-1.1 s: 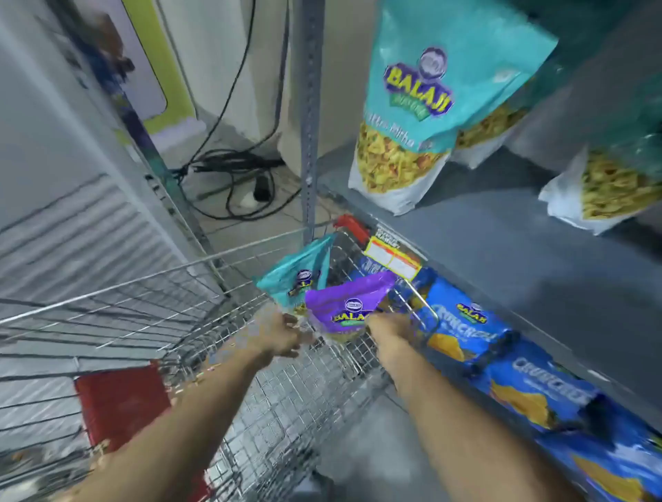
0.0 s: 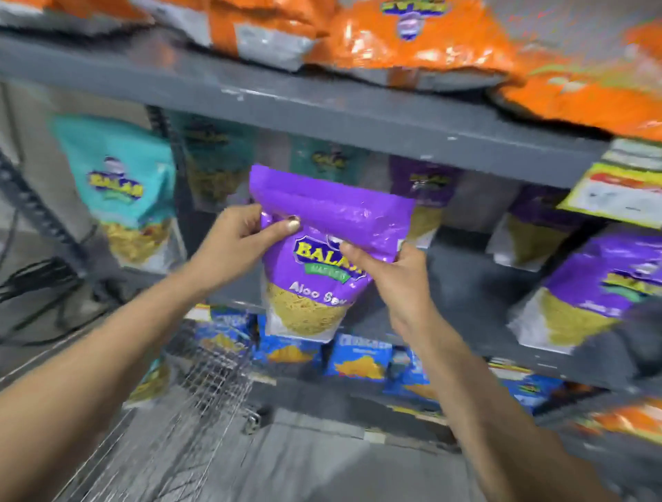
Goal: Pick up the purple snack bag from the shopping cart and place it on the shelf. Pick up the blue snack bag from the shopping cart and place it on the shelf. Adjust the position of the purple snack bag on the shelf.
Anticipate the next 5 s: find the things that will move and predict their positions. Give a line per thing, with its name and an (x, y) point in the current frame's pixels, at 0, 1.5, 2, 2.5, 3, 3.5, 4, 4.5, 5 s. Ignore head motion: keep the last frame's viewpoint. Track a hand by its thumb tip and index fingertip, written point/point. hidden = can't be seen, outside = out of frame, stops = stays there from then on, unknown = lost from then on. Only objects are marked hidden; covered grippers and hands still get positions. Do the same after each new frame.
purple Balaji Aloo Sev snack bag: (321, 254) hidden hidden (440, 229) (440, 229) (440, 229) (440, 229) (440, 229) (450, 251)
teal-blue Balaji Khatta Mitha snack bag: (151, 380) (139, 363) (101, 371) (267, 214) (288, 202) (289, 213) (280, 220) (265, 218) (265, 218)
left hand: (294, 223)/(297, 233) (105, 378)/(105, 389) (30, 350)/(45, 350) (231, 187)/(210, 213) (260, 158)/(256, 148) (261, 261)/(259, 238) (253, 272)/(233, 243) (402, 287)/(376, 252) (424, 298)/(410, 271)
right hand: (342, 253)/(353, 238) (140, 358)/(142, 342) (113, 341)/(139, 347) (282, 197)/(280, 210) (332, 163)/(341, 163) (267, 270)/(298, 244) (274, 286)/(318, 251) (436, 299)/(474, 276) (426, 312)/(446, 282)

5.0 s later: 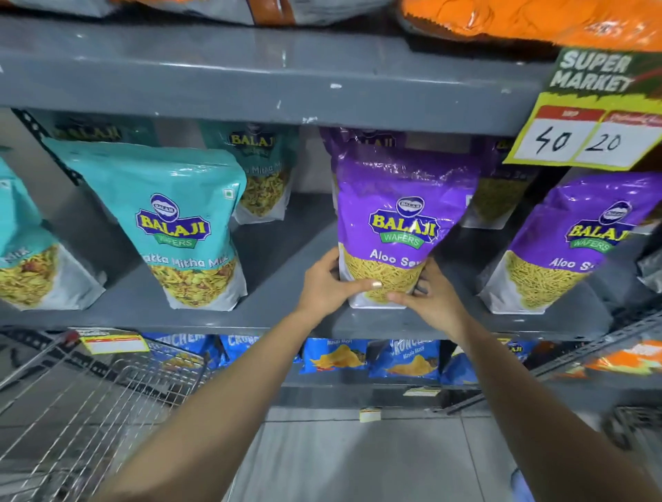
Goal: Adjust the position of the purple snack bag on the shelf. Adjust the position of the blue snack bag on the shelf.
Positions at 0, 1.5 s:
teal-blue Balaji Khatta Mitha snack bag: (174, 226) (191, 222)
left hand: (378, 285)/(361, 255) (187, 297)/(157, 264)
right hand: (385, 298)/(404, 260) (205, 309)/(233, 258)

